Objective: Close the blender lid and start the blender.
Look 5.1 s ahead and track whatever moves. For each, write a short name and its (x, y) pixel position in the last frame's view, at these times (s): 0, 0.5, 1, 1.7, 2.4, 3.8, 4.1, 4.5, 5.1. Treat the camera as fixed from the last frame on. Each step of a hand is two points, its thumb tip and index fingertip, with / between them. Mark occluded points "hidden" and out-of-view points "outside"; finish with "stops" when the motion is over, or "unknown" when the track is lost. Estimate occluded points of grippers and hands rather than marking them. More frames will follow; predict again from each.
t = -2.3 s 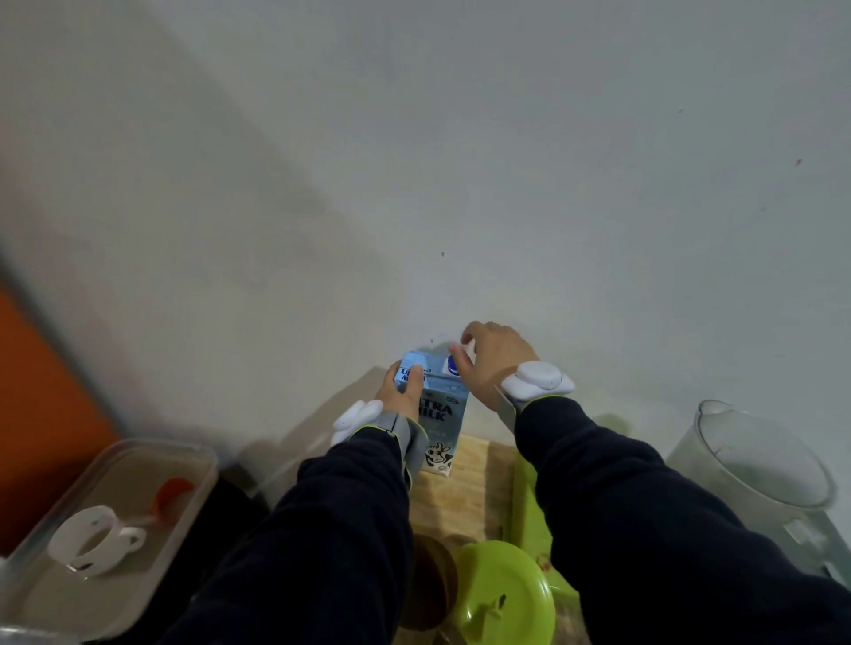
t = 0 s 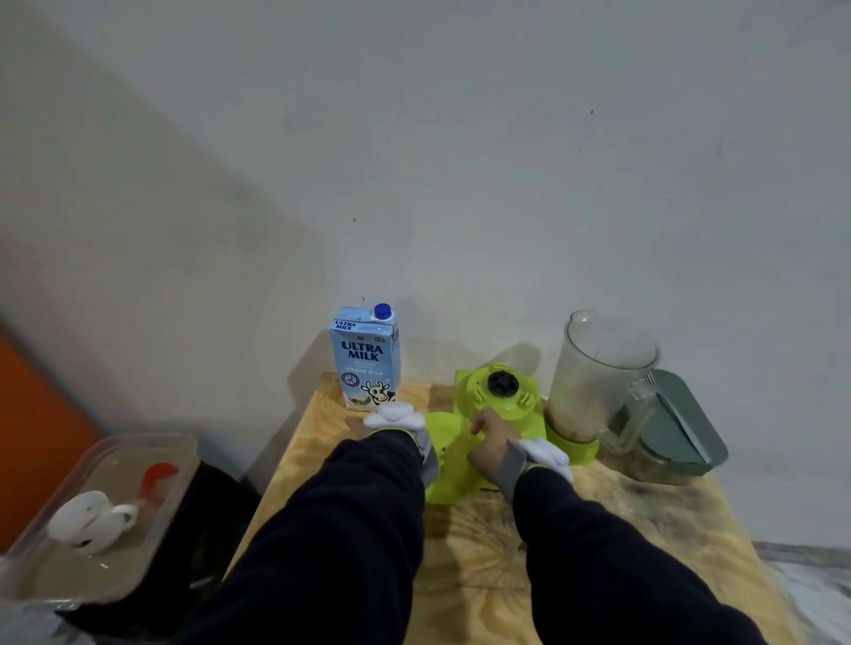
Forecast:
green blender lid with stirrer: (449, 456) (491, 325) (635, 254) (618, 337) (613, 331) (533, 259) stops
clear blender jar with green bottom: (593, 386) (593, 386) (593, 386) (593, 386) (595, 390) (538, 327) (534, 326) stops
right hand: (478, 458)/(465, 435) (481, 302)/(494, 311) (641, 236)/(639, 229) (645, 342)/(633, 341) (652, 334)/(633, 348) (580, 239)/(556, 277) (591, 243)/(566, 284) (547, 360)/(577, 356) (514, 463)/(535, 455)

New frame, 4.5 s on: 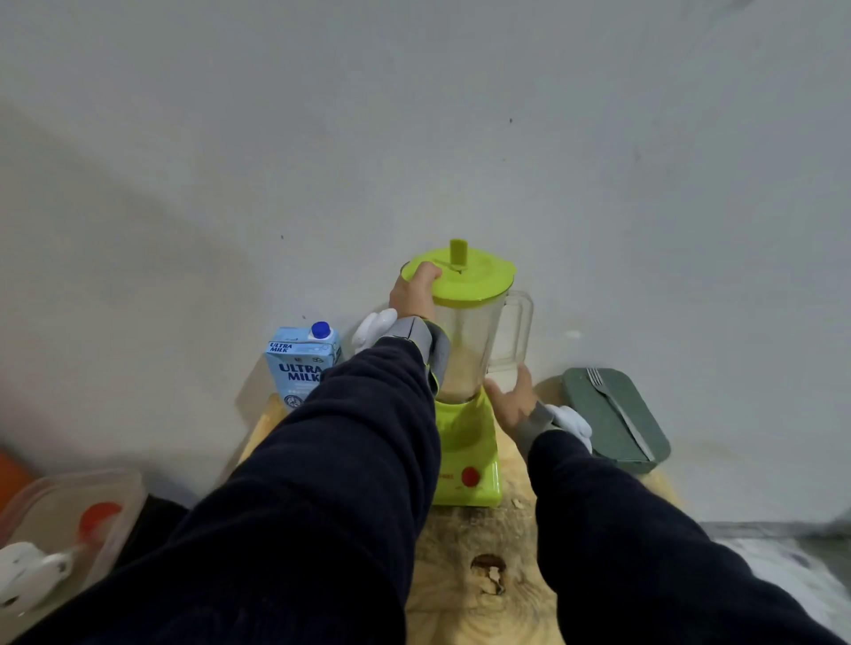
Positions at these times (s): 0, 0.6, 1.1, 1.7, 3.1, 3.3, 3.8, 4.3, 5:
clear blender jar with green bottom: (464, 340) (439, 325) (443, 326) (446, 333) (460, 321) stops
right hand: (488, 371)/(521, 364) (466, 476)/(490, 464) (533, 245)/(508, 263) (477, 249)/(481, 266) stops

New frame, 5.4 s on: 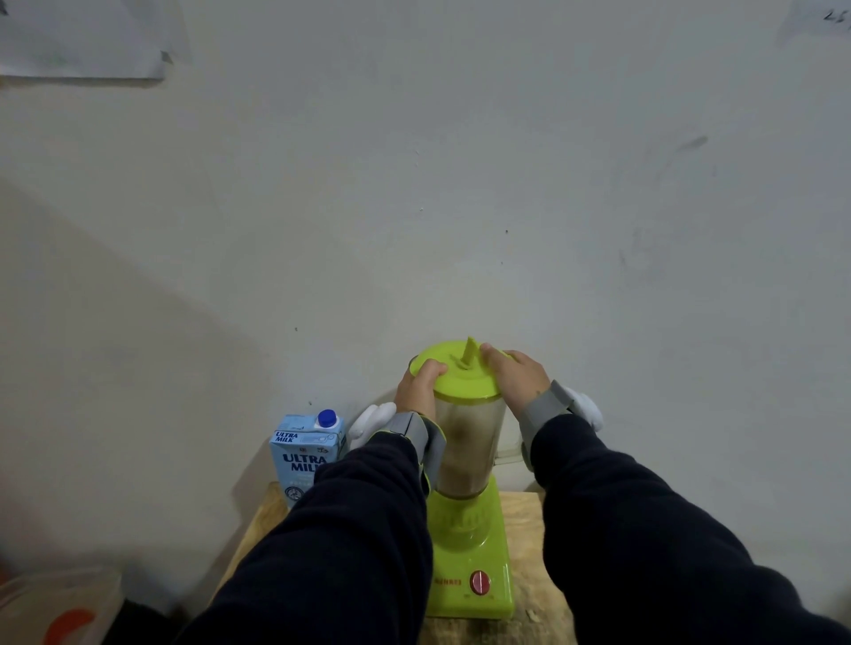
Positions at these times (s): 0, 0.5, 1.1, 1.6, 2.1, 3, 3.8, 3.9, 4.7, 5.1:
left hand: (448, 363)/(448, 369) (447, 363)/(446, 370) (452, 364)/(449, 370) (450, 362)/(450, 370) (453, 362)/(450, 370) (455, 361)/(452, 370) (442, 362)/(441, 361) (441, 361)/(440, 362) (446, 357)/(443, 363) (445, 360)/(441, 352)
right hand: (485, 343)/(486, 356) (485, 342)/(485, 355) (485, 342)/(487, 355) (484, 343)/(484, 356) (485, 342)/(486, 356) (488, 341)/(486, 354) (510, 521)/(519, 521) (487, 550)/(508, 548) (526, 450)/(519, 454) (530, 388)/(516, 403)

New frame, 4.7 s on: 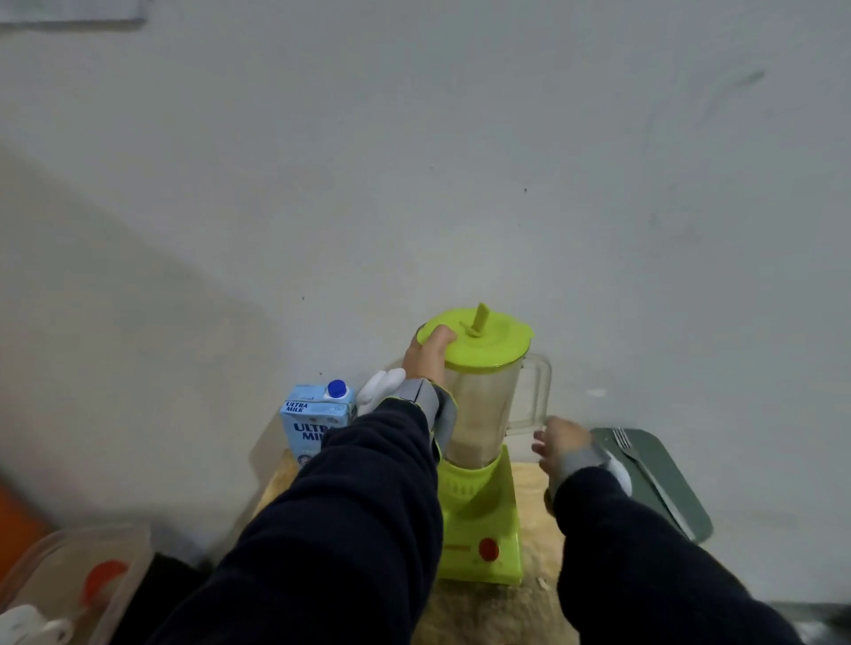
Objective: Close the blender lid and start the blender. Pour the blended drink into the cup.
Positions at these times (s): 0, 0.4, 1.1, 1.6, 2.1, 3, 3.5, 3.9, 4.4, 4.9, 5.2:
green blender lid with stirrer: (476, 336) (477, 338) (501, 320) (481, 290) (394, 330) (432, 342) (342, 393) (170, 545) outside outside outside
clear blender jar with green bottom: (479, 408) (480, 408) (504, 421) (481, 404) (477, 400) (493, 394) (518, 459) (479, 599) outside outside (346, 638)
left hand: (458, 327)/(455, 334) (457, 331)/(453, 322) (541, 331)/(480, 317) (520, 264)/(464, 263) (386, 255)/(392, 303) (437, 256)/(420, 318) (313, 312)/(379, 370) (128, 453)/(243, 513) (149, 616)/outside (199, 611)/(236, 641) (193, 619)/outside
right hand: (541, 423)/(533, 427) (547, 360)/(532, 376) (553, 370)/(536, 383) (542, 378)/(535, 389) (536, 348)/(527, 375) (545, 331)/(546, 349) (587, 387)/(582, 411) (570, 510)/(539, 546) (419, 542)/(446, 595) (336, 533)/(378, 593) (313, 530)/(356, 574)

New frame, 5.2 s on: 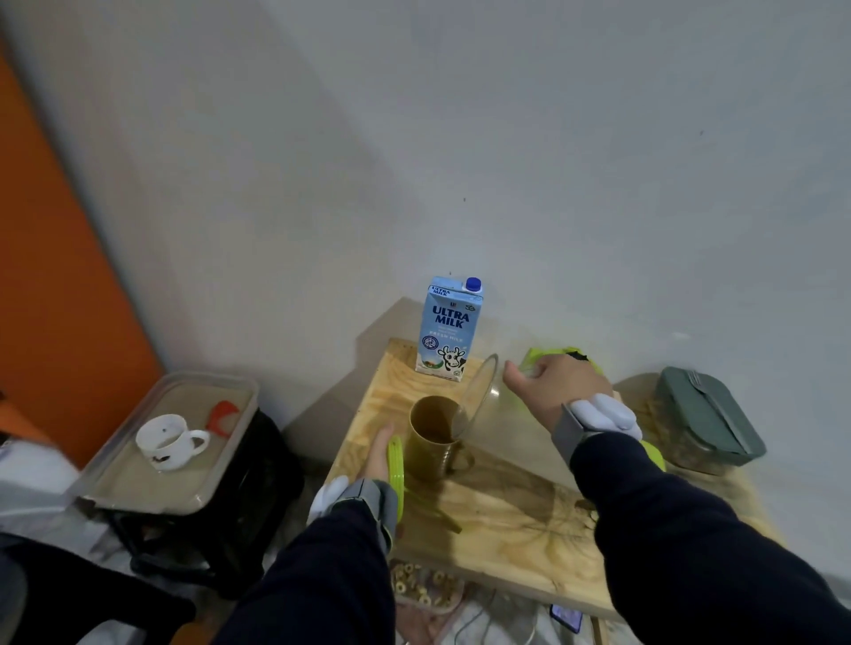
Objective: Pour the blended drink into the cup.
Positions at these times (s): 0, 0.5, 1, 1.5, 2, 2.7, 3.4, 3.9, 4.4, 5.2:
green blender lid with stirrer: (396, 477) (396, 473) (401, 472) (404, 472) (398, 470) (408, 460) (453, 335) (613, 364) (619, 404) (730, 409)
clear blender jar with green bottom: (529, 432) (520, 424) (512, 412) (545, 360) (508, 407) (566, 448) (569, 447) (569, 459) (598, 484) (687, 471)
left hand: (391, 412)/(390, 466) (399, 414)/(399, 436) (403, 413)/(409, 425) (409, 412)/(421, 475) (400, 404)/(411, 457) (414, 397)/(427, 461) (480, 263)/(483, 330) (692, 360)/(609, 328) (683, 416)/(615, 360) (770, 420)/(655, 374)
right hand: (509, 359)/(537, 395) (488, 351)/(519, 379) (462, 344)/(500, 365) (430, 329)/(464, 343) (463, 339)/(493, 360) (632, 419)/(617, 456) (679, 438)/(635, 458) (672, 440)/(626, 453) (679, 441)/(659, 481) (818, 451)/(766, 454)

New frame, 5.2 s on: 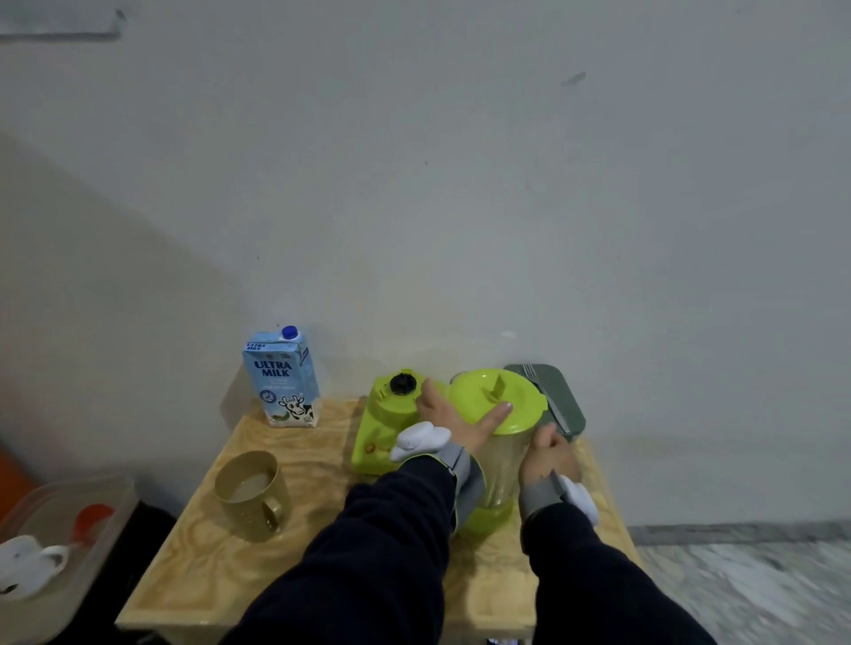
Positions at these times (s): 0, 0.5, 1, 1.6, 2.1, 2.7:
green blender lid with stirrer: (497, 399) (477, 347) stops
clear blender jar with green bottom: (497, 465) (484, 402) stops
tan mug: (253, 493) (253, 493) (253, 493) (253, 493) (269, 492) (399, 504)
left hand: (508, 403)/(429, 382) (471, 363)/(438, 363) (396, 408)/(386, 397) (223, 443)/(229, 454) (227, 457)/(252, 469) (354, 469)/(363, 476)
right hand: (559, 421)/(540, 432) (520, 389)/(516, 388) (454, 445)/(462, 443) (296, 499)/(307, 479) (295, 494)/(302, 477) (436, 527)/(421, 496)

